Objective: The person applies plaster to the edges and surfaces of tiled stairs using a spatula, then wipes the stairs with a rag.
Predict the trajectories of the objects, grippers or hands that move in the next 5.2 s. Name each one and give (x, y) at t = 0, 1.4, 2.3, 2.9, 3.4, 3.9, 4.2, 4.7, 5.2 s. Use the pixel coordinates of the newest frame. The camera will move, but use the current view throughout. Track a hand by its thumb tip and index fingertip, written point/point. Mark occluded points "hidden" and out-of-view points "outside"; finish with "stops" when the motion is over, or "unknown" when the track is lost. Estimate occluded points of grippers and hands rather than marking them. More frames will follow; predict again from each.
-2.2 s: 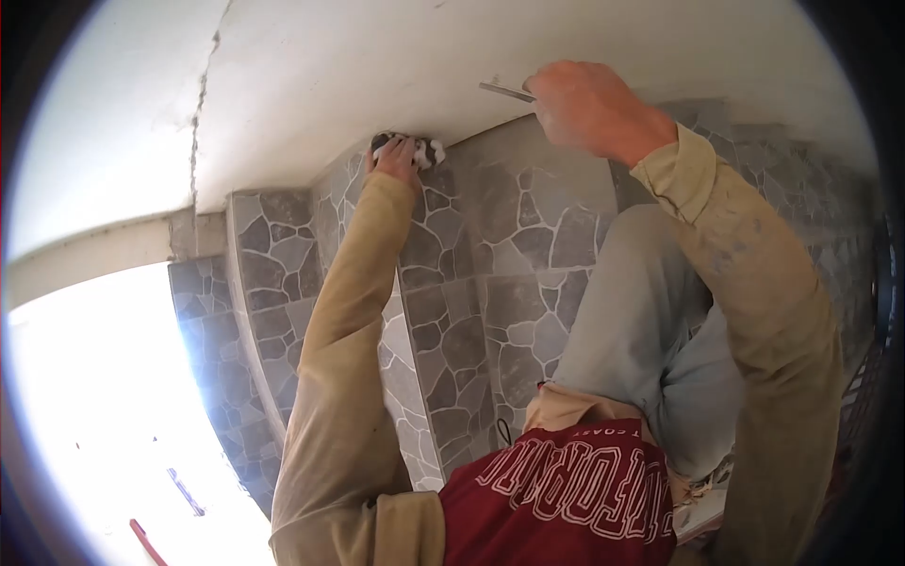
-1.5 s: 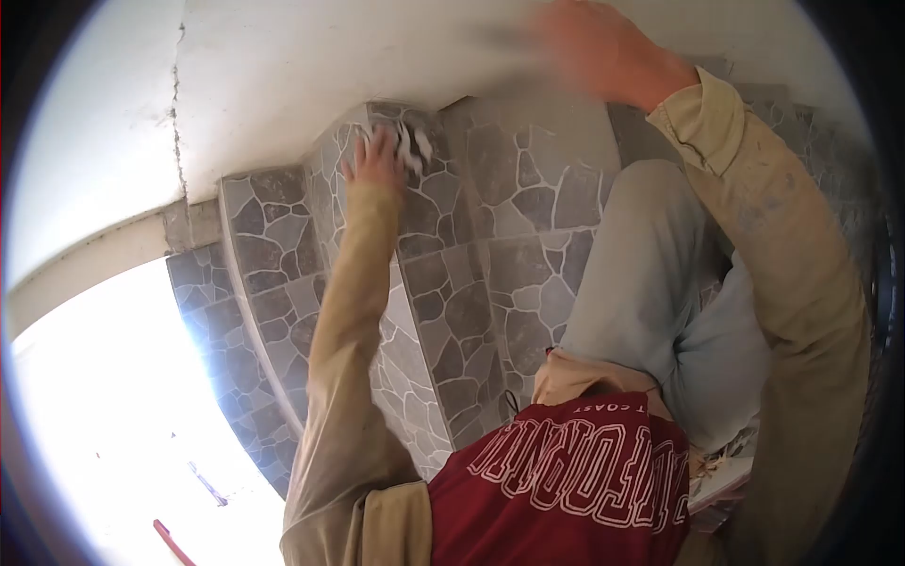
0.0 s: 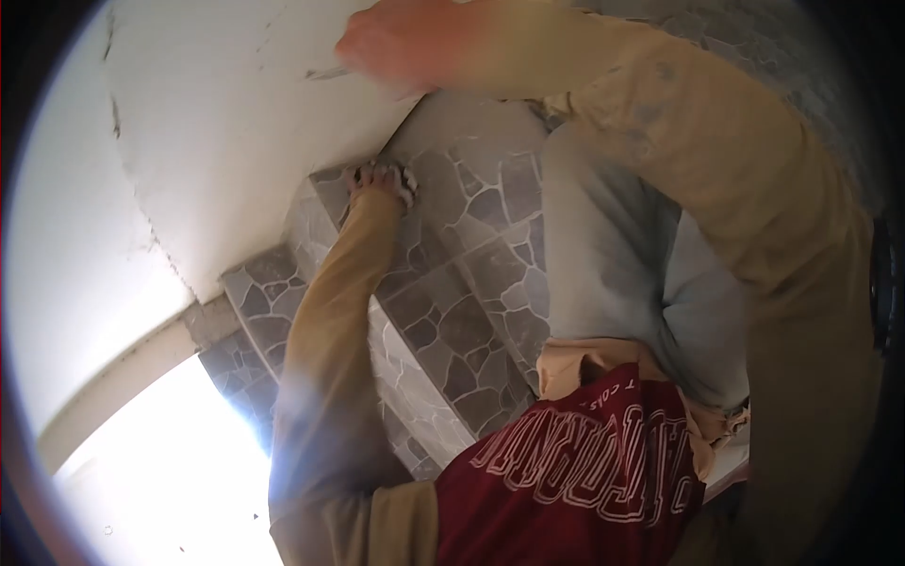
black and white striped rag: (387, 181) (415, 221) (425, 234) (393, 175) (392, 176) (427, 287) (447, 274) (272, 270) (315, 254)
flat metal spatula: (332, 72) (317, 79) (323, 80) (332, 62) (343, 67) (383, 89) (424, 172) (449, 133) (468, 228)
left hand: (396, 196)/(389, 172) (416, 223)/(419, 206) (418, 242)/(421, 217) (389, 190)/(386, 171) (385, 182)/(384, 162) (364, 259)/(362, 240) (479, 273)/(469, 241) (285, 273)/(256, 255) (324, 249)/(305, 237)
right hand: (368, 63)/(369, 54) (355, 70)/(350, 65) (358, 67)/(359, 62) (362, 50)/(363, 47) (385, 58)/(383, 50) (416, 83)/(427, 74) (442, 176)/(448, 158) (450, 142)/(466, 120) (460, 232)/(474, 222)

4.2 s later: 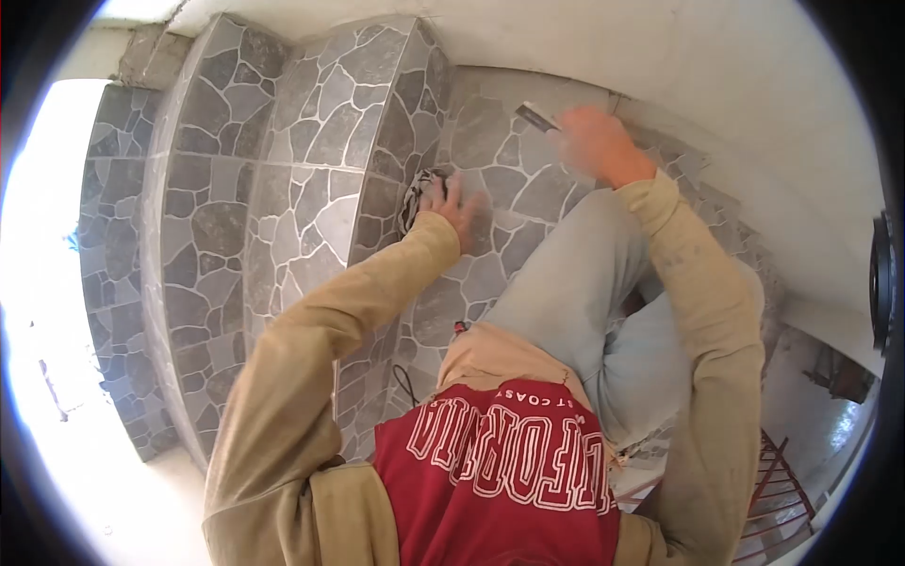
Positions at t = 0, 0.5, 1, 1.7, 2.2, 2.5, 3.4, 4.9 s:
black and white striped rag: (428, 201) (343, 39) (335, 76) hidden hidden hidden hidden (347, 52)
flat metal spatula: (543, 122) (591, 125) (474, 182) (481, 167) (436, 167) (516, 118) (435, 208) (499, 94)
left hand: (456, 223)/(475, 193) (346, 55)/(358, 9) (351, 79)/(348, 54) (350, 67)/(343, 45) (350, 61)/(346, 37) (351, 64)/(345, 40) (351, 59)/(348, 39) (355, 55)/(353, 33)
right hand: (556, 139)/(567, 134) (591, 131)/(606, 132) (467, 180)/(481, 183) (467, 167)/(474, 174) (443, 162)/(452, 162) (504, 126)/(514, 133) (455, 203)/(458, 196) (496, 88)/(508, 96)

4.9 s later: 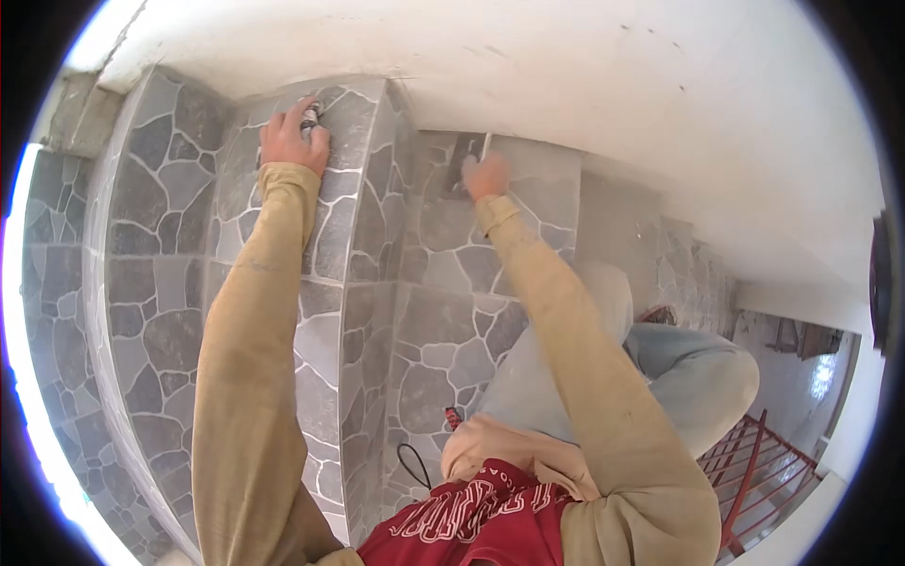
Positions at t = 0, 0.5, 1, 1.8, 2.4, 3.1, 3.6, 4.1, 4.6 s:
flat metal spatula: (468, 163) (488, 249) (455, 150) (443, 171) (453, 146) (569, 179) (441, 160) (443, 161) (495, 164)
right hand: (465, 157)/(476, 164) (503, 259)/(500, 248) (448, 169)/(449, 161) (444, 188)/(434, 169) (444, 165)/(442, 152) (565, 187)/(567, 181) (440, 151)/(445, 164) (442, 146)/(445, 156) (507, 204)/(511, 196)

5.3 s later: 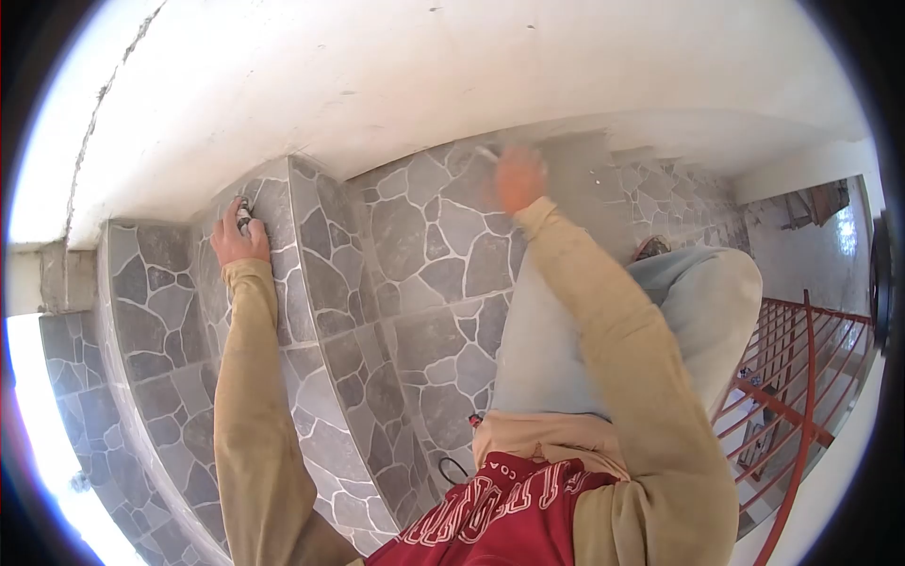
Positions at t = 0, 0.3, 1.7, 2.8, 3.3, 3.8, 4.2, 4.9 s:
black and white striped rag: (243, 218) (243, 218) (238, 214) (347, 235) (367, 353) (349, 244) (424, 382) (389, 244)
flat metal spatula: (491, 156) (417, 246) (570, 154) (618, 150) (604, 148) (590, 146) (579, 145) (594, 172)
left hand: (250, 224)/(237, 200) (248, 221)/(238, 198) (248, 215)/(226, 196) (369, 269)/(368, 252) (386, 384)/(385, 362) (375, 274)/(374, 245) (437, 391)/(414, 367) (412, 248)/(385, 229)
right hand: (492, 176)/(494, 171) (426, 258)/(420, 250) (584, 165)/(582, 165) (644, 165)/(639, 162) (643, 163)/(636, 156) (609, 145)/(604, 138) (601, 157)/(598, 138) (607, 179)/(609, 171)

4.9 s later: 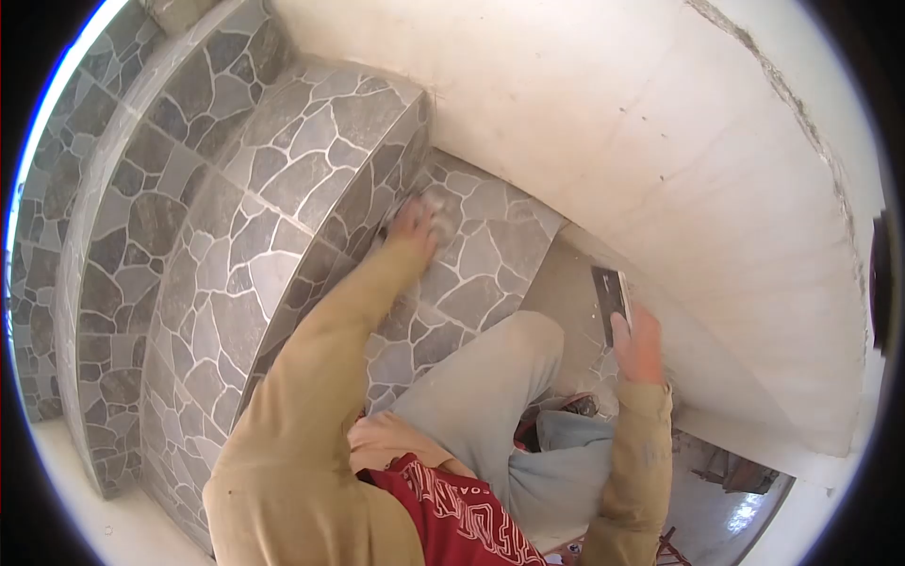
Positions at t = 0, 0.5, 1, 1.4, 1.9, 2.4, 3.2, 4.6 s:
black and white striped rag: (421, 219) (451, 174) (574, 252) (414, 241) (453, 176) (460, 194) (562, 253) (550, 236)
flat metal spatula: (611, 304) (634, 313) (644, 308) (646, 326) (656, 327) (647, 325) (644, 291) (635, 324)
left hand: (434, 238)/(429, 208) (467, 179)/(448, 151) (576, 263)/(590, 250) (424, 249)/(428, 221) (464, 184)/(457, 159) (464, 211)/(472, 185) (557, 256)/(568, 243) (542, 230)/(548, 222)
right hand: (615, 316)/(621, 313) (640, 332)/(642, 325) (648, 324)/(651, 314) (650, 340)/(654, 333) (660, 345)/(664, 339) (650, 345)/(654, 337) (649, 306)/(653, 302) (639, 341)/(645, 336)

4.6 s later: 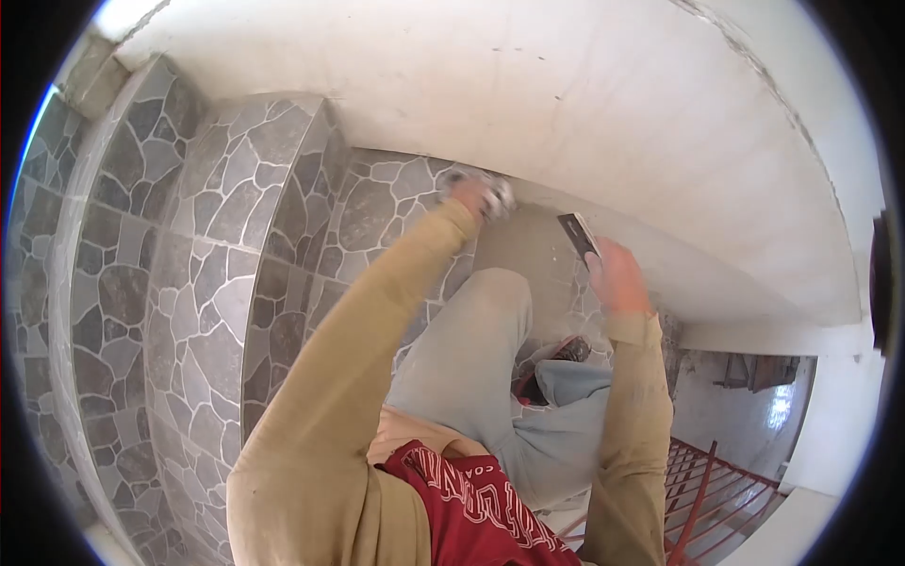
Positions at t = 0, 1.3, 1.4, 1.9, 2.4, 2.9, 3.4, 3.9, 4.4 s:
black and white striped rag: (482, 194) (454, 227) (455, 230) (426, 351) (344, 275) (346, 433) (389, 374) (307, 444) (474, 360)
flat metal spatula: (581, 241) (594, 318) (599, 311) (666, 344) (688, 378) (671, 371) (665, 345) (680, 346) (672, 349)
left hand: (473, 191)/(477, 181) (458, 243)/(456, 218) (457, 243)/(456, 220) (429, 362)/(425, 350) (354, 285)/(340, 263) (353, 436)/(334, 426) (383, 391)/(375, 382) (316, 438)/(306, 437) (457, 369)/(460, 353)
right hand: (591, 255)/(596, 249) (597, 323)/(596, 328) (602, 316)/(603, 319) (665, 352)/(663, 350) (695, 379)/(687, 375) (676, 371)/(670, 373) (669, 350)/(669, 348) stops

